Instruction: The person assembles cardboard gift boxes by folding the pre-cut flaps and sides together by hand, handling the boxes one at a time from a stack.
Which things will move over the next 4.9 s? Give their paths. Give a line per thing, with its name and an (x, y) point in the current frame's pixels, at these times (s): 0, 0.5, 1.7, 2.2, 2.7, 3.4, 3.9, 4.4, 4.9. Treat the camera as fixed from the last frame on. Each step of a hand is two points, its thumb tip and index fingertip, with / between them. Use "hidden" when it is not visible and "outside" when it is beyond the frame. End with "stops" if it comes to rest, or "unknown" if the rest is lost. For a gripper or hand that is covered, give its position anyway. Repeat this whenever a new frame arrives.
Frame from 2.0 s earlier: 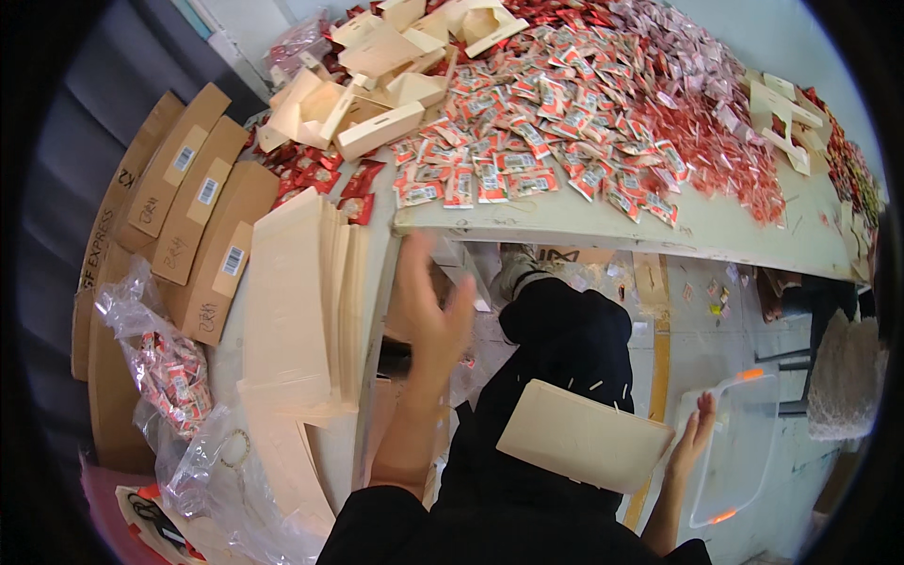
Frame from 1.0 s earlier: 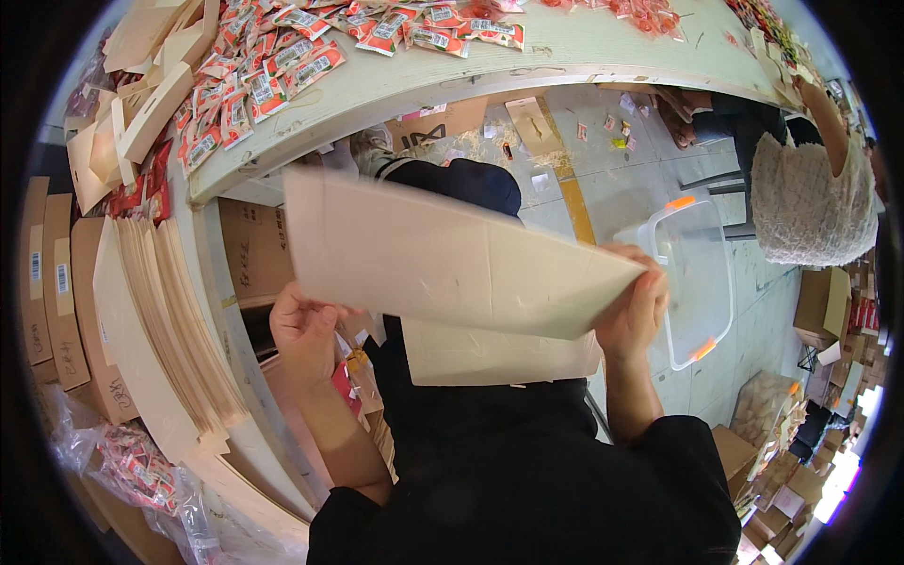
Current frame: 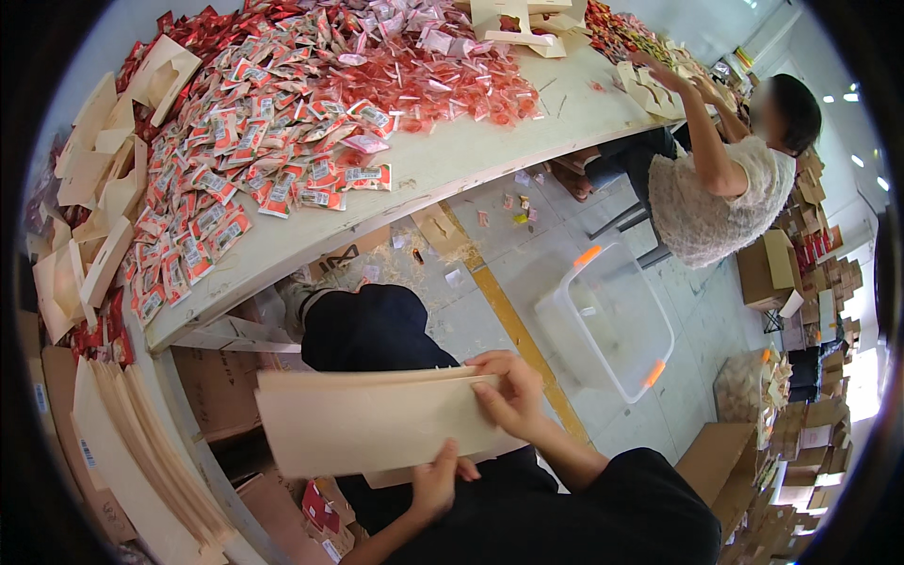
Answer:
cream cardboard gift box: (388, 421) (444, 425) (281, 373) (291, 371) (318, 384) (350, 364) (388, 427) (360, 334) (315, 355)
left hand: (458, 446)/(461, 441) (481, 494)/(494, 481) (385, 426)/(386, 418) (389, 422)/(388, 411) (412, 425)/(411, 412) (312, 459)/(376, 408) (280, 459)/(329, 419) (295, 427)/(314, 389) (374, 438)/(373, 428)
right hand: (478, 384)/(478, 371) (529, 367)/(530, 366) (405, 408)/(396, 394) (401, 406)/(385, 380) (430, 370)/(416, 366) (474, 332)/(459, 353) (477, 336)/(481, 360) (461, 370)/(427, 385) (408, 417)/(403, 404)

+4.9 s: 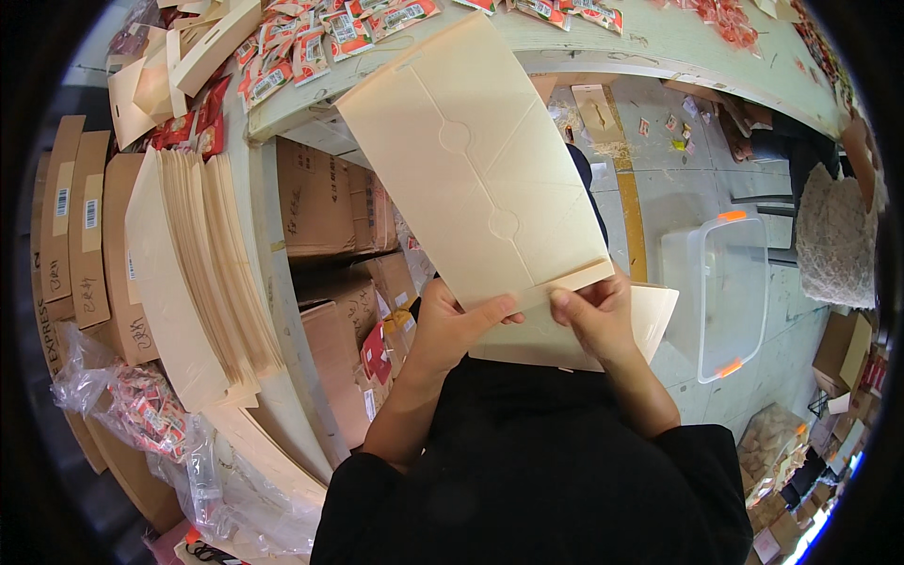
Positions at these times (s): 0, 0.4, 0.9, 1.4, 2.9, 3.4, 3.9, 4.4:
cream cardboard gift box: (477, 177) (465, 199) (480, 193) (491, 232) (507, 258) (537, 252) (481, 295) (487, 286)
left hand: (510, 299)/(512, 286) (524, 301)/(526, 276) (525, 306)/(527, 283) (480, 280)/(479, 244) (508, 291)/(505, 262) (490, 265)/(471, 215) (457, 246)/(500, 224) (456, 264)/(495, 216)
right hand: (560, 288)/(559, 271) (548, 291)/(545, 256) (586, 258)/(589, 249) (537, 287)/(592, 186) (529, 265)/(533, 238) (538, 274)/(546, 287) (487, 355)/(494, 332) (478, 360)/(459, 309)

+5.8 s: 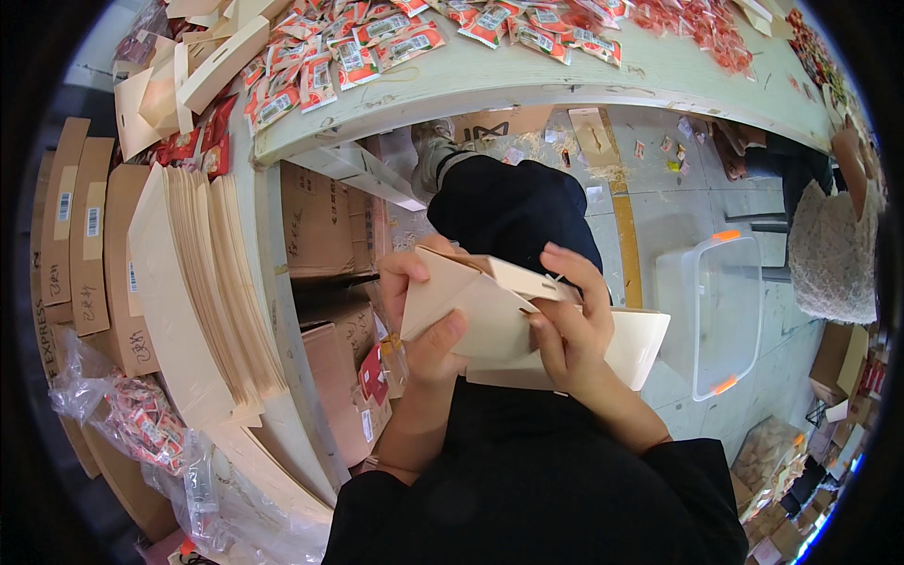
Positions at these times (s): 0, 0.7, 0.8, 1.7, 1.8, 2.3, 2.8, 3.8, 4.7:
stack of flat cream box blanks: (593, 353) (593, 353) (593, 353) (593, 353) (557, 351) (568, 348) (560, 360) stops
cream cardboard gift box: (480, 304) (525, 295) (526, 296) (143, 58) (156, 42) stops
cream cardboard gift box: hidden hidden hidden (559, 337) (565, 335) (561, 350) (497, 243) (463, 246) (467, 231)
left hand: (455, 320)/(423, 270) (467, 276)/(467, 231) (472, 278)/(473, 236) (214, 128)/(155, 140) (331, 201)/(293, 180) (462, 331)/(457, 282) (470, 342)/(480, 280) (555, 332)/(559, 325) (543, 317)/(550, 310)
right hand: (529, 317)/(536, 303) (575, 277)/(563, 272) (581, 274)/(566, 272) (675, 286)/(681, 265) (679, 290)/(684, 269) (670, 342)/(675, 305) (664, 280)/(630, 270) (576, 300)/(570, 277) (614, 256)/(594, 239)

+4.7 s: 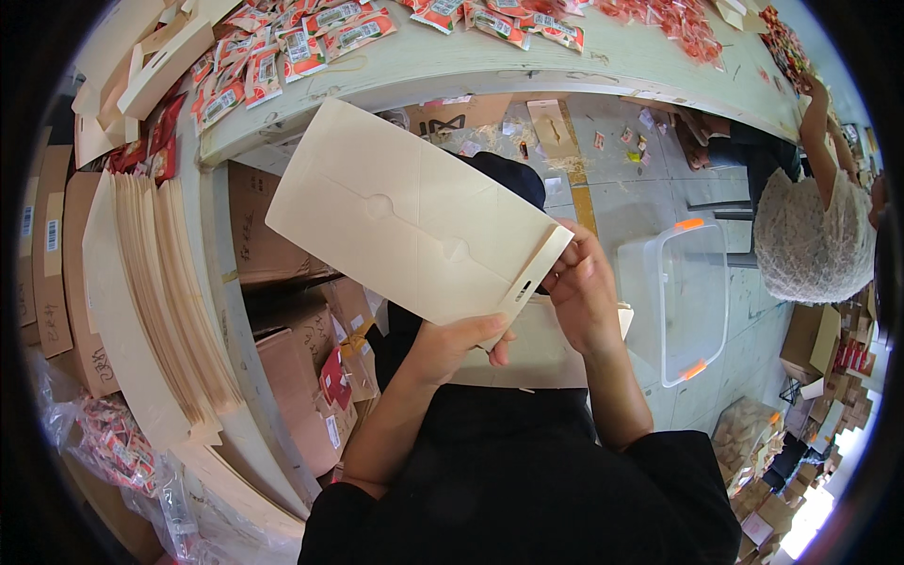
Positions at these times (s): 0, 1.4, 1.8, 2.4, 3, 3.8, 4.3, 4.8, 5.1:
cream cardboard gift box: (420, 226) (507, 211) (490, 205) (420, 214) (420, 213) (450, 281) (461, 299) (452, 282) (456, 288)
left hand: (503, 314)/(510, 306) (380, 280)/(405, 238) (476, 323)/(481, 316) (480, 315)/(475, 284) (472, 315)/(467, 285) (451, 328)/(446, 287) (450, 322)/(447, 290) (452, 308)/(443, 278) (441, 347)/(436, 291)
right hand: (576, 247)/(553, 230) (605, 289)/(563, 257) (555, 291)/(563, 277) (509, 311)/(507, 280) (544, 290)/(541, 257) (481, 325)/(540, 214) (515, 297)/(540, 224) (440, 347)/(458, 271) (465, 336)/(475, 283)

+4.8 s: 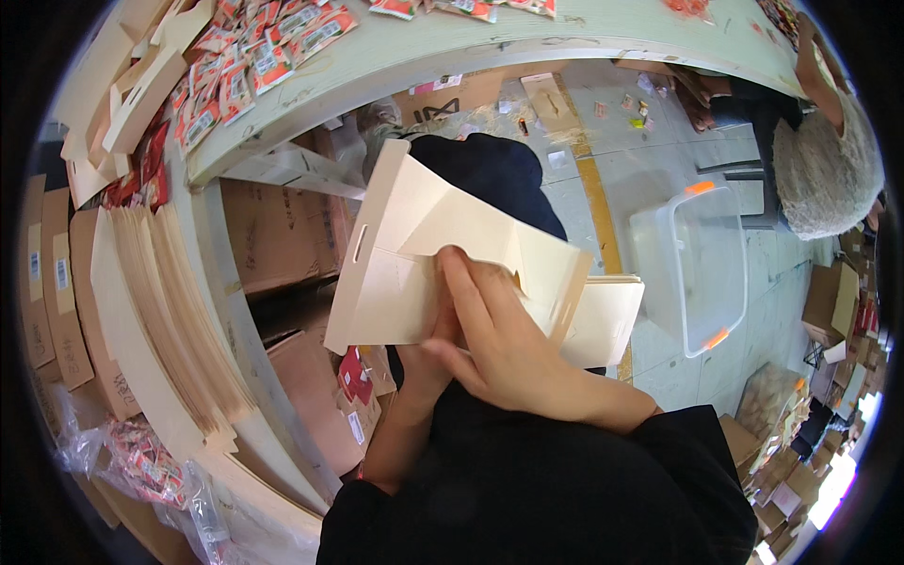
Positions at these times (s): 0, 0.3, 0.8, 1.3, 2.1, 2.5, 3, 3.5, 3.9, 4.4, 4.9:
stack of flat cream box blanks: (596, 322) (596, 322) (596, 322) (596, 322) (596, 322) (596, 322) (596, 322) (596, 322) (596, 322) (596, 322) (538, 319)
cream cardboard gift box: (455, 268) (460, 274) (482, 271) (455, 306) (469, 299) (438, 292) (425, 298) (462, 279) (343, 158) outside outside
left hand: (450, 297)/(439, 266) (440, 337)/(432, 281) (419, 299)/(407, 263) (417, 281)/(448, 259) (418, 334)/(437, 244) (399, 309)/(378, 237) (366, 307)/(345, 264) (400, 296)/(370, 264) (247, 257)/(210, 203) (337, 211)/(316, 182) (469, 323)/(455, 287)
right hand: (437, 338)/(447, 259) (462, 324)/(466, 270) (484, 303)/(490, 296) (458, 363)/(466, 348) (453, 389)/(435, 346) (508, 352)/(509, 306) (479, 305)/(471, 276) (496, 289)/(488, 279) (617, 292)/(579, 201) (601, 271)/(632, 223) (594, 300)/(603, 283)

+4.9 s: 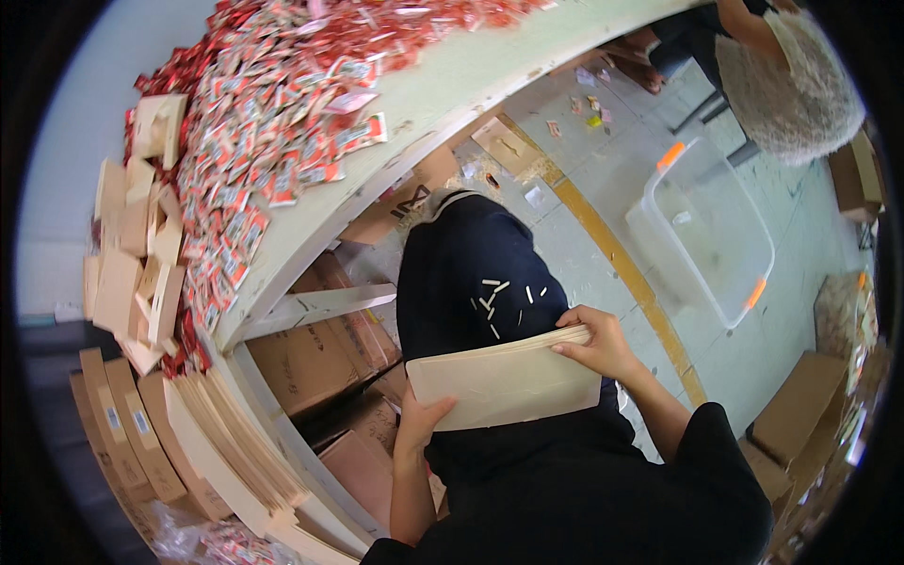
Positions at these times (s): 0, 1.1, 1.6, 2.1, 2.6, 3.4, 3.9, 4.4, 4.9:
stack of flat cream box blanks: (503, 381) (422, 366) (414, 354) (463, 346) (508, 336) (499, 379) stops
cream cardboard gift box: (506, 145) (506, 145) (512, 149) (527, 162) (561, 190) (477, 347) (487, 333) (468, 337) (469, 335)
left hand: (456, 398)/(441, 372) (353, 321)/(363, 325) (371, 325)/(368, 325) (401, 340)/(397, 326) (457, 340)/(446, 310) (425, 374)/(421, 340) (457, 371)/(428, 322) (488, 390)/(431, 317) (456, 373)/(415, 313)
right hand: (558, 344)/(565, 324) (516, 193)/(510, 187) (519, 173)/(519, 172) (537, 169)/(543, 185) (590, 181)/(593, 177) (605, 365)/(566, 321) (525, 325)/(516, 297) (483, 367)/(492, 294) (467, 353)/(486, 292)

